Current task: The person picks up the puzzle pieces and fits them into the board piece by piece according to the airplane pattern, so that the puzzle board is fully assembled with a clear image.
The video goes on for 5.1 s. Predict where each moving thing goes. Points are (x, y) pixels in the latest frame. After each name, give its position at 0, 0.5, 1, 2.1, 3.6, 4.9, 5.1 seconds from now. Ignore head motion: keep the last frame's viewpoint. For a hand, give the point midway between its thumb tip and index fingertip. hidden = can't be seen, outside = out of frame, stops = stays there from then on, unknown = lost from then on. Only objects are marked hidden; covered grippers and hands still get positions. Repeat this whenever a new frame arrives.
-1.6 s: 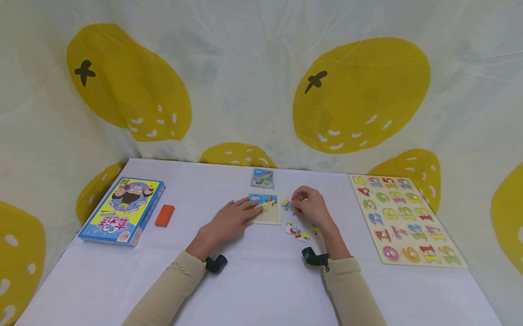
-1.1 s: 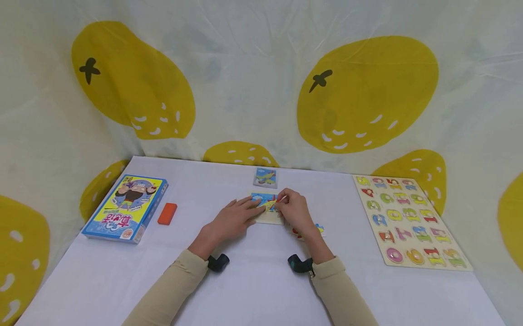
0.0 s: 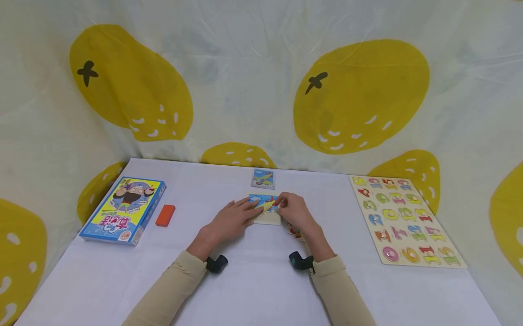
white and red puzzle piece: hidden hidden hidden (291, 225) (258, 216) stops
right hand: (282, 208) (281, 209) (281, 209) (295, 229) (265, 213) (258, 215) (257, 216)

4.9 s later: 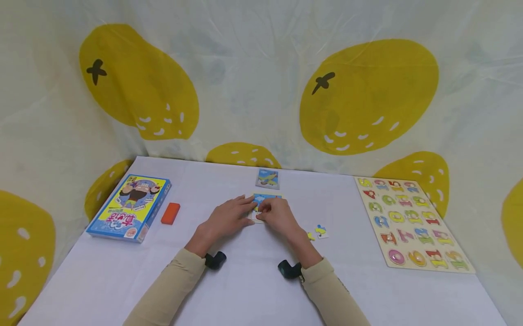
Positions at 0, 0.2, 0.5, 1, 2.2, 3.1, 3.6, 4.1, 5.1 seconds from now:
yellow, white and red puzzle piece: (311, 236) (311, 236) (311, 236) hidden (305, 235) (290, 229) (277, 216) (266, 212) (267, 213)
right hand: (262, 215) (261, 216) (266, 216) (272, 216) (312, 239) (300, 229) (283, 218) (274, 213) (276, 215)

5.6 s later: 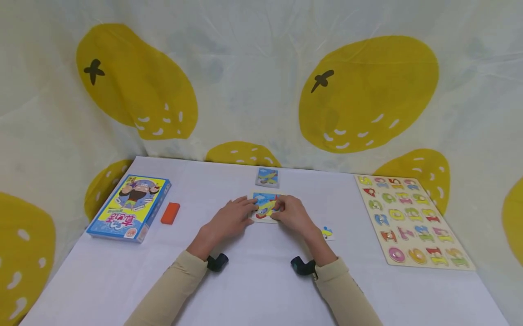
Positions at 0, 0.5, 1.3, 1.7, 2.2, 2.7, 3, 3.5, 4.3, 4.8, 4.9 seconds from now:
white, yellow and blue puzzle piece: (327, 234) (327, 234) hidden hidden (326, 231) (322, 228) (317, 226) (304, 223) (277, 213) stops
right hand: (278, 214) (279, 214) (298, 215) (315, 223) (328, 233) (325, 232) (321, 229) (309, 223) (286, 211) (283, 212) (283, 213)

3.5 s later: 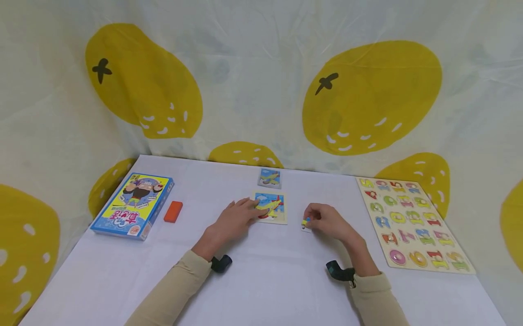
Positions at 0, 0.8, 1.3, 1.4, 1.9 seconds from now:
white, yellow and blue puzzle piece: (306, 224) (279, 213) (277, 213) (276, 213) hidden
right hand: (311, 224) (289, 212) (285, 212) (285, 214) unknown

